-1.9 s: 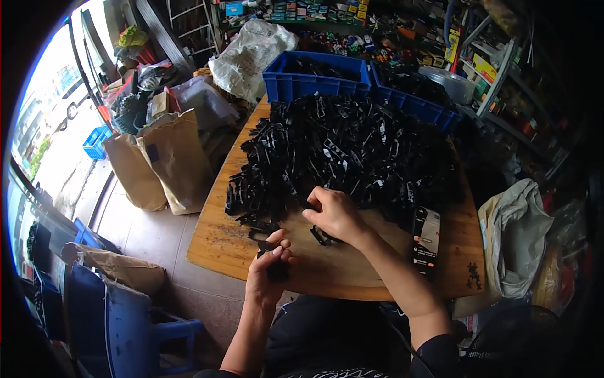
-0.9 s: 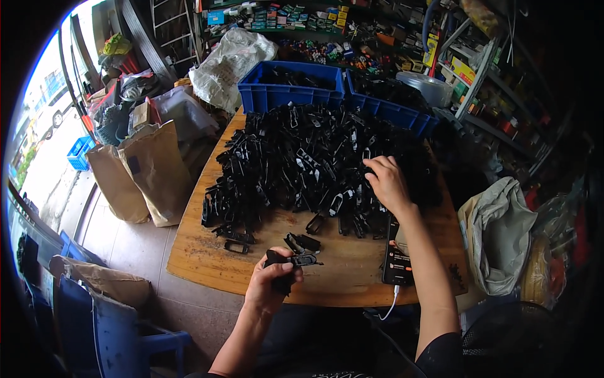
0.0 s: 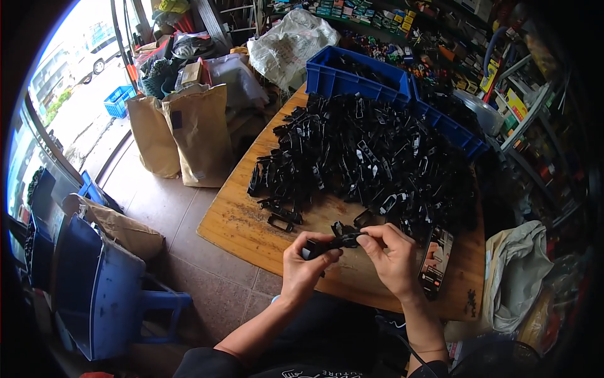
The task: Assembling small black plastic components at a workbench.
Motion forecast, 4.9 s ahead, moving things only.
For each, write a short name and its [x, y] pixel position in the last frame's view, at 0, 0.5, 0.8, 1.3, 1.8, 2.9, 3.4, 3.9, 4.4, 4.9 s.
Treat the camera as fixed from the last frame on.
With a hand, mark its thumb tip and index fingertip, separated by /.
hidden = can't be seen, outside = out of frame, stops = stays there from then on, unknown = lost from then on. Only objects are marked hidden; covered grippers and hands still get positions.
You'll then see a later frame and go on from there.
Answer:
black plastic housing assembly: [321, 248] [320, 248] [322, 249] [309, 240] [300, 239] [315, 245] [318, 246] [316, 246] [319, 246] [322, 248]
small black metal clip: [352, 239] [348, 238] [348, 241] [343, 250] hidden hidden hidden hidden hidden hidden
small black metal clip: hidden hidden hidden hidden hidden [383, 249] [384, 250] [380, 246] [374, 242] [365, 247]
left hand: [336, 252]/[328, 239] [336, 254]/[329, 238] [337, 253]/[328, 240] [317, 241]/[311, 229] [306, 239]/[301, 227] [322, 246]/[319, 232] [325, 250]/[323, 234] [324, 252]/[322, 234] [330, 253]/[326, 234] [335, 255]/[330, 237]
right hand: [363, 239]/[367, 234] [350, 247]/[355, 235] [349, 250]/[357, 233] [350, 253]/[356, 238] [453, 265]/[456, 259] [405, 240]/[407, 235] [383, 253]/[386, 249] [385, 248]/[391, 245] [382, 253]/[383, 250] [373, 249]/[379, 246]

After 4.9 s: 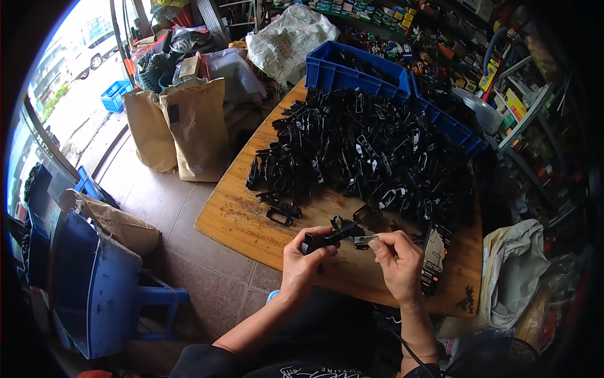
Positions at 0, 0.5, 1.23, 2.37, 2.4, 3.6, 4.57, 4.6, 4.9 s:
black plastic housing assembly: [320, 242] [325, 249] [312, 237] [334, 252] [330, 249] [374, 242] [377, 252] stops
small black metal clip: [363, 242] [346, 245] hidden hidden hidden hidden hidden hidden hidden
long black plastic lever: hidden hidden hidden hidden hidden [310, 219] [335, 217] [339, 225] [347, 239]
small black metal clip: hidden hidden hidden hidden hidden [417, 239] [417, 239] [417, 239] [404, 240]
left hand: [333, 249]/[328, 231] [340, 255]/[333, 240] [318, 246]/[316, 226] [325, 250]/[325, 239] [320, 245]/[323, 235] [294, 238]/[303, 221] [332, 221]/[332, 201] [333, 229]/[334, 210] [335, 248]/[337, 232]
right hand: [371, 243]/[377, 240] [350, 248]/[359, 241] [378, 239]/[381, 231] [347, 278]/[352, 253] [358, 266]/[365, 242] [371, 274]/[374, 255] [436, 254]/[436, 247] [429, 250]/[427, 243] [407, 234]/[404, 233]

